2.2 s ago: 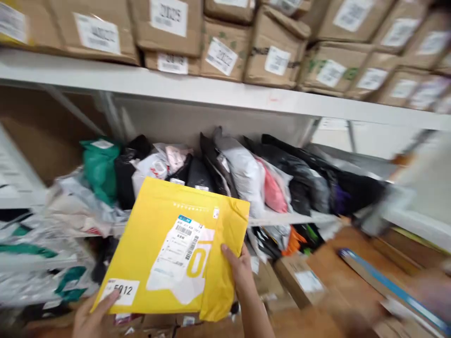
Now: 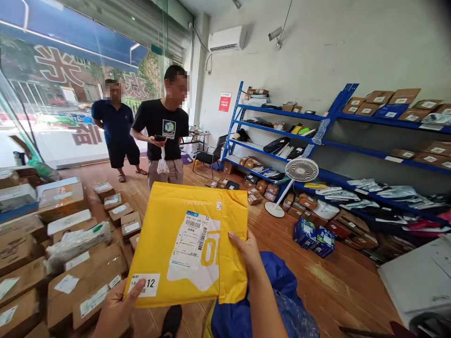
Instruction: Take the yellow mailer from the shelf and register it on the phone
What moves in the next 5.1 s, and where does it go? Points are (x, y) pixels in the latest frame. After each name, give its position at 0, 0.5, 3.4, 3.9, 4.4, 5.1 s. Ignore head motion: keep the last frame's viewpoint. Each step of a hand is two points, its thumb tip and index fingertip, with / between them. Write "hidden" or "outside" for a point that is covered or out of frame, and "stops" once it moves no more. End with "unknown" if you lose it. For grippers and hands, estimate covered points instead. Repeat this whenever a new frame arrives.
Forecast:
yellow padded mailer: (190, 246) (220, 186) hidden (184, 124) stops
smartphone with lit screen: hidden hidden (194, 132) (194, 131) (192, 122) (189, 123)
left hand: (147, 281)/(141, 287) (201, 186)/(202, 195) unknown
right hand: (230, 231)/(233, 219) (236, 191)/(238, 193) (193, 133)/(195, 133) (193, 130)/(194, 133) (195, 120)/(192, 123) (190, 121)/(189, 125)

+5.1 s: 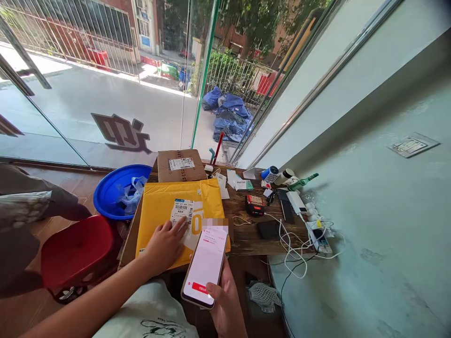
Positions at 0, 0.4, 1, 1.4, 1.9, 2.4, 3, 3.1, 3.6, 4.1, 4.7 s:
smartphone with lit screen: (206, 264) (205, 263) (207, 266) (207, 265) (207, 265) (206, 262) (206, 262) (206, 262) (202, 263) (195, 266) (192, 269)
left hand: (180, 241)/(187, 224) (180, 240)/(187, 224) (183, 242)/(187, 223) (184, 243)/(188, 224) (184, 243)/(187, 224) (182, 241)/(187, 223) (183, 240)/(187, 223) (183, 240)/(187, 223) (188, 233)/(190, 225) (193, 225)/(187, 240) (190, 226)/(181, 243)
right hand: (209, 283)/(214, 245) (203, 287)/(212, 246) (203, 285)/(215, 248) (203, 285)/(213, 248) (204, 284)/(213, 248) (205, 286)/(212, 244) (203, 287)/(211, 243) (203, 289)/(211, 243) (211, 271)/(209, 243) (212, 261)/(204, 245) (211, 264)/(202, 247)

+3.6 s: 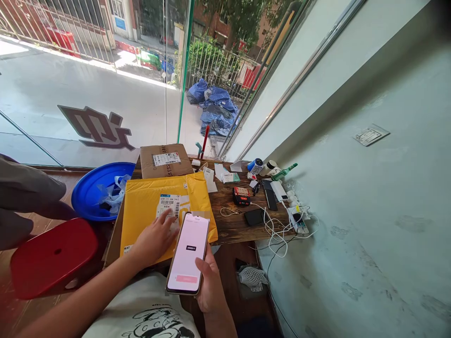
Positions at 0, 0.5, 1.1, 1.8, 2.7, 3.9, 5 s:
smartphone with lit screen: (189, 253) (182, 257) (179, 260) (183, 257) (181, 257) (178, 257) (176, 260)
left hand: (175, 228)/(178, 219) (179, 218)/(173, 233) (175, 220)/(167, 237) (176, 254)/(185, 235) (163, 281)/(179, 236) (157, 280)/(176, 235) (157, 282)/(175, 237)
right hand: (197, 259)/(196, 235) (198, 250)/(191, 236) (197, 253)/(189, 239) (204, 250)/(188, 237) (199, 236)/(189, 234) (196, 236)/(186, 240) (185, 254)/(182, 244)

